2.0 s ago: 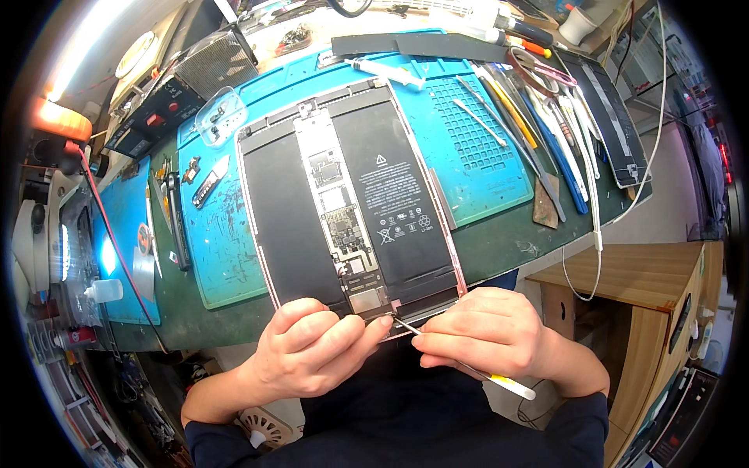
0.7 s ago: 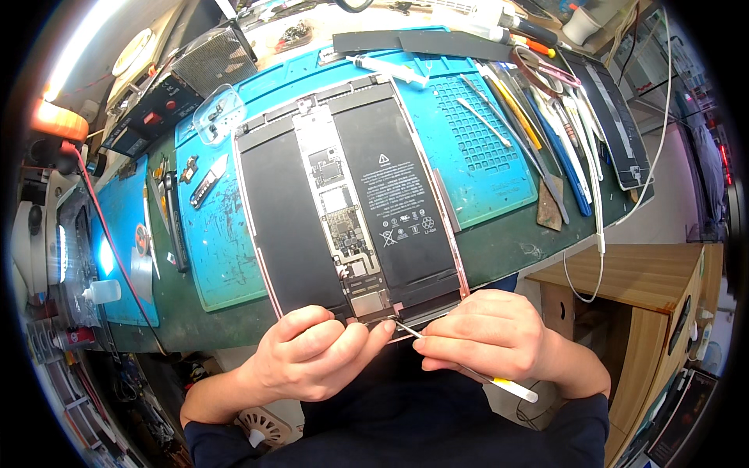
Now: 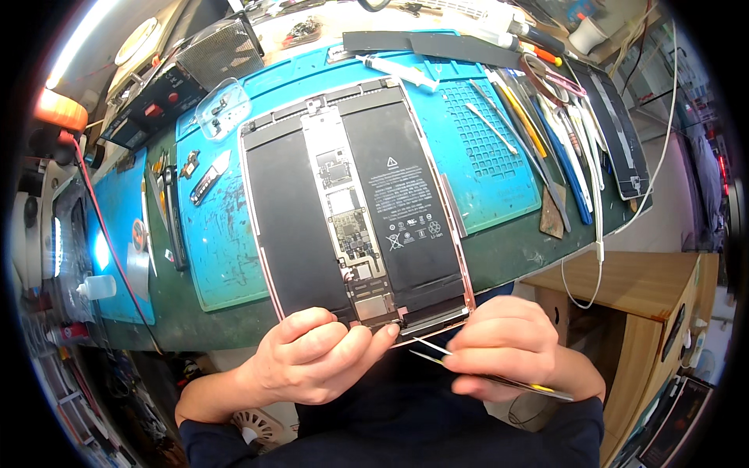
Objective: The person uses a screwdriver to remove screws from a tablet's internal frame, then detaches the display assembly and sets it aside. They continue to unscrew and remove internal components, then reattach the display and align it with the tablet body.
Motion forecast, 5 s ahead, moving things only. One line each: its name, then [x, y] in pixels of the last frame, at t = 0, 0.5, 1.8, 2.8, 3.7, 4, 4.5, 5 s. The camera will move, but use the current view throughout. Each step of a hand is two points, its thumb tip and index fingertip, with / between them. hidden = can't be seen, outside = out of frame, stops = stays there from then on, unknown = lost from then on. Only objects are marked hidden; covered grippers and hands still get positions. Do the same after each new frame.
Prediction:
metal tweezers with yellow band: [497, 378] [444, 383] [453, 379] [452, 376] [451, 376] [449, 374] [450, 377] [438, 382]
right hand: [445, 373]/[440, 358] [444, 327]/[414, 318] [446, 325]/[417, 324] [446, 323]/[422, 322] [445, 324]/[421, 323] [449, 322]/[422, 322] [443, 322]/[417, 323] [442, 335]/[409, 347]

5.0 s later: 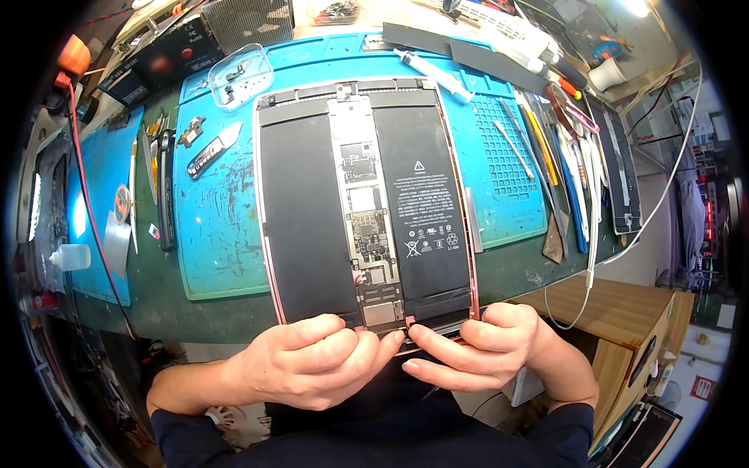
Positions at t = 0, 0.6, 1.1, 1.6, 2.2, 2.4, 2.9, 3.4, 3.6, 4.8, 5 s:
right hand: [438, 344]/[409, 355] [437, 345]/[407, 357] [437, 343]/[414, 349] [436, 344]/[414, 345] [437, 338]/[417, 333] [436, 334]/[420, 328] [438, 336]/[421, 331] [437, 337]/[422, 329] [438, 337]/[423, 329] [441, 334]/[414, 331] [440, 334]/[414, 331]

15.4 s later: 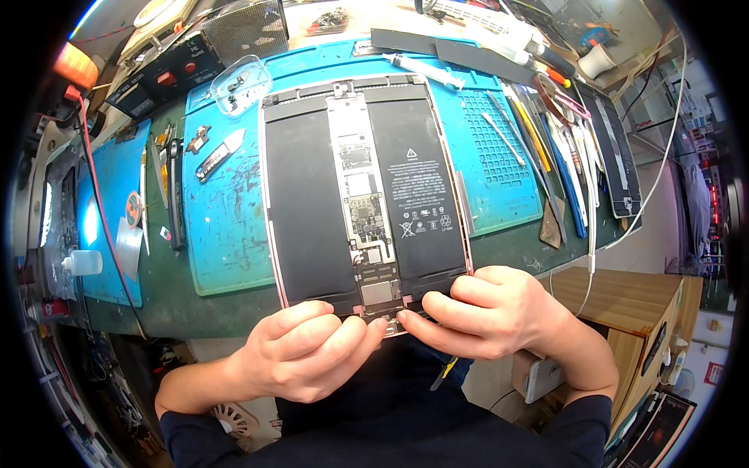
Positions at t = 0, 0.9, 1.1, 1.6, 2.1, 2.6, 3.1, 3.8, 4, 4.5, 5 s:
opened tablet body with battery: [365, 201] [369, 202] [366, 203] [366, 201] [366, 196] [367, 194] [380, 208] [392, 247] [371, 264] [365, 238] [377, 214]
metal tweezers with yellow band: [447, 370] [442, 368] [443, 369] [443, 368] [517, 224] [504, 140] [512, 154] [518, 174] stops
left hand: [355, 336]/[375, 325] [338, 336]/[359, 324] [338, 335]/[358, 324] [342, 333]/[363, 318] [332, 331]/[366, 325] [327, 330]/[343, 326] [334, 372]/[338, 357] [410, 378]/[436, 356] [434, 382]/[453, 362] [467, 327]/[488, 316] [474, 311]/[489, 320]
right hand: [442, 322]/[415, 312] [442, 321]/[414, 312] [442, 320]/[414, 311] [442, 322]/[417, 313] [495, 213]/[500, 209] [508, 138]/[513, 146] [515, 176]/[517, 158] [576, 276]/[582, 248] [530, 261]/[511, 245] [519, 232]/[514, 200] [559, 233]/[551, 204]

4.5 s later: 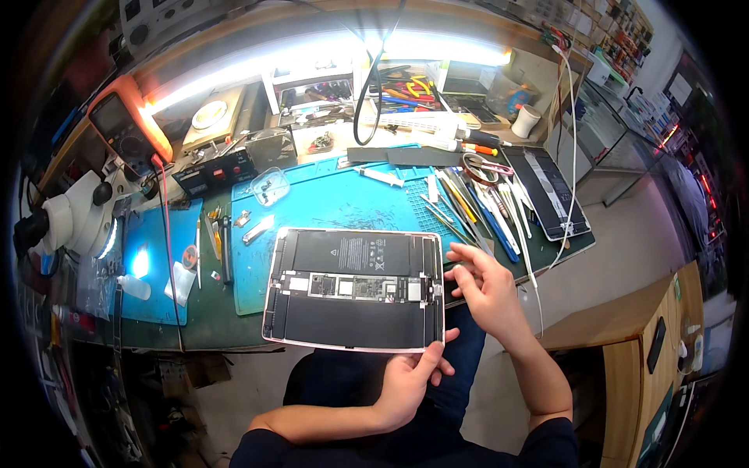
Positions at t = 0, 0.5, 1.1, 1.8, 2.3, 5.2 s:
opened tablet body with battery: [355, 289] [362, 272] [359, 272] [359, 272] [363, 274] [404, 225]
left hand: [433, 341]/[454, 338] [435, 328]/[456, 341] outside [344, 367]/[343, 340] [350, 342]/[357, 297] [68, 400]/[67, 395]
right hand: [458, 267]/[452, 246] [493, 261]/[479, 242] [489, 243]/[481, 226] [466, 241]/[464, 229] [504, 211]/[505, 208] unknown

